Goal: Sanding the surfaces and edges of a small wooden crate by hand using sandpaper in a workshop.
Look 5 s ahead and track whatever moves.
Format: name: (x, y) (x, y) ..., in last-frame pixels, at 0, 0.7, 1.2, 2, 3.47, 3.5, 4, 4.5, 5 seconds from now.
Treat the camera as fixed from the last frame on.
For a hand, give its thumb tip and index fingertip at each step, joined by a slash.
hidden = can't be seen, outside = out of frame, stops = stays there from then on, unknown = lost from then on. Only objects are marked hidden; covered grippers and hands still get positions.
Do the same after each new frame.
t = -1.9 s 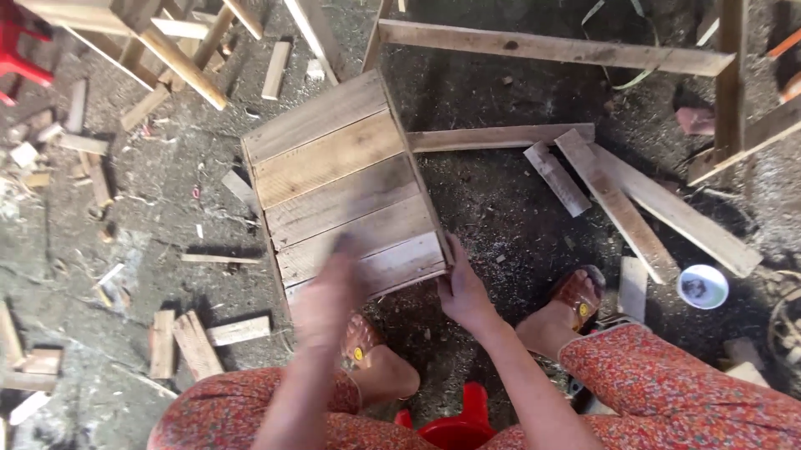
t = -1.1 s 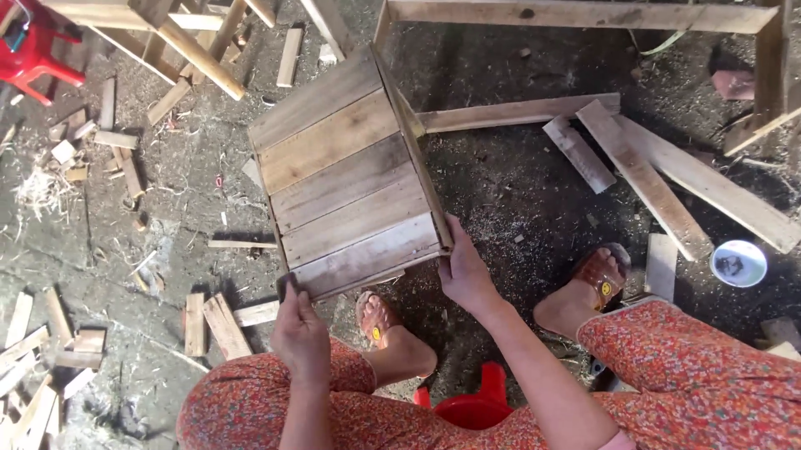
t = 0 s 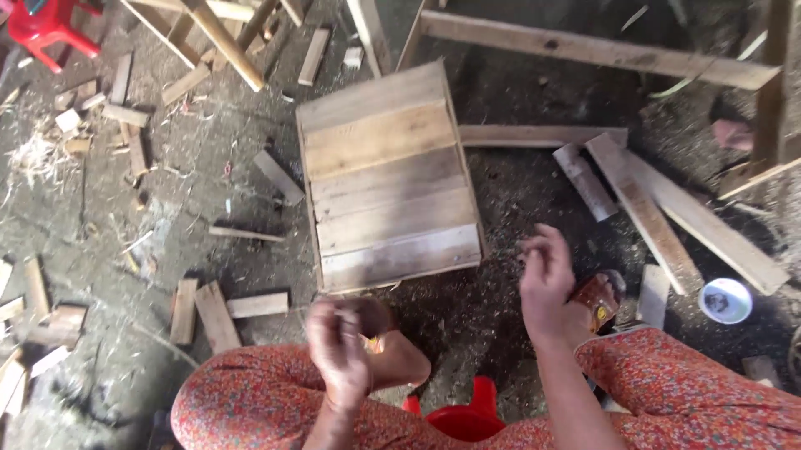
small slatted wooden crate: (388, 179) (382, 185) (335, 179) (309, 192) (435, 215) (435, 215) (422, 166) (416, 148) (427, 144)
brown sandpaper piece: (363, 316) (549, 259) (490, 216) (436, 110) (773, 311) (776, 308) (574, 151) (491, 104) (450, 169)
left hand: (346, 317)/(347, 310) (402, 268)/(417, 245) (259, 251)/(290, 236) (228, 251)/(262, 241) (241, 345)/(237, 322) (248, 339)/(244, 317) (349, 230)/(334, 216) (365, 221)/(344, 222) (366, 218)/(348, 221)
right hand: (524, 260)/(518, 234) (543, 263)/(547, 240) (484, 223)/(491, 206) (435, 117)/(436, 119) (751, 298)/outside (744, 290)/(794, 284) (568, 176)/(574, 148) (487, 121)/(473, 102) (394, 79)/(411, 117)

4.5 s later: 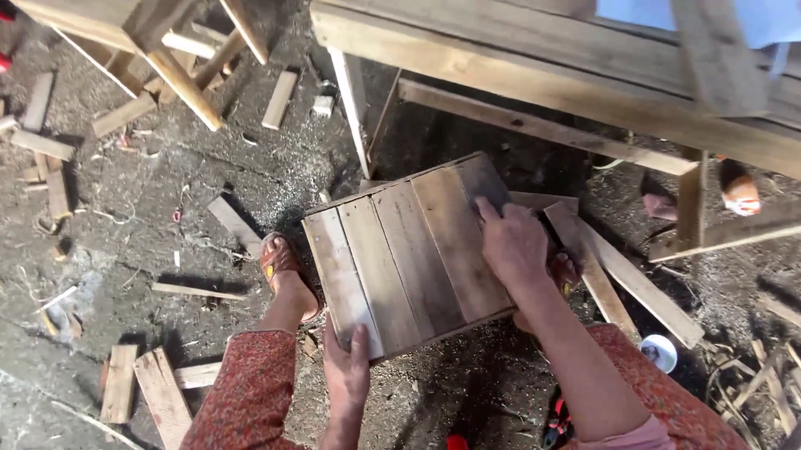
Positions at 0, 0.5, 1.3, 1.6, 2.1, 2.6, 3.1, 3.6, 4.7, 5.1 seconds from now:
small slatted wooden crate: (417, 256) (424, 247) (460, 279) (450, 273) (456, 299) (442, 291) (453, 281) (450, 263) (446, 268) (445, 279)
brown sandpaper piece: (483, 209) (442, 264) (383, 340) hidden hidden hidden (561, 286) (577, 268) (383, 382) (509, 321)
left hand: (361, 325)/(329, 309) (361, 319)/(332, 305) (356, 334)/(342, 308) (362, 323)/(341, 302) (391, 355)/(360, 334) (364, 348)/(349, 317) (375, 326)/(356, 314) (365, 315)/(351, 302) (368, 318)/(356, 301) (364, 331)/(348, 321)
right hand: (479, 224)/(466, 204) (389, 178)/(406, 215) (405, 348)/(388, 337) (544, 300)/(551, 293) (450, 346)/(471, 309) (515, 298)/(544, 297) (507, 303)/(523, 275) (546, 282)/(567, 273) (385, 383)/(390, 384) (496, 325)/(501, 329)

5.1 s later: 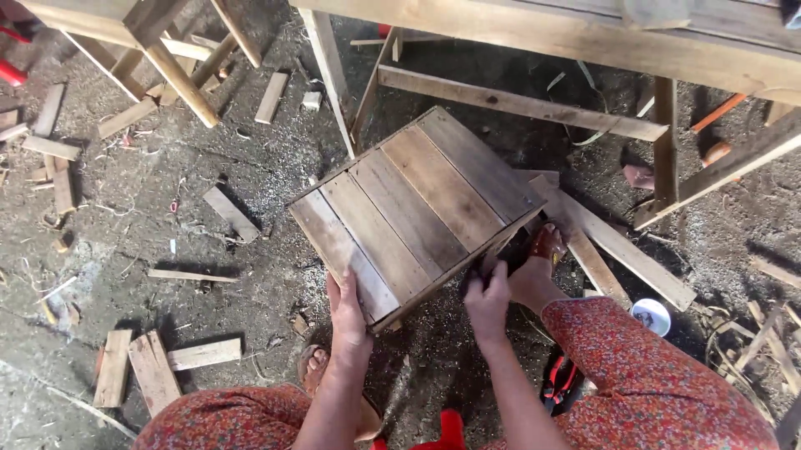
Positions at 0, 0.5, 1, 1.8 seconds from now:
right hand: (473, 273)/(478, 275) (466, 286)/(473, 288) stops

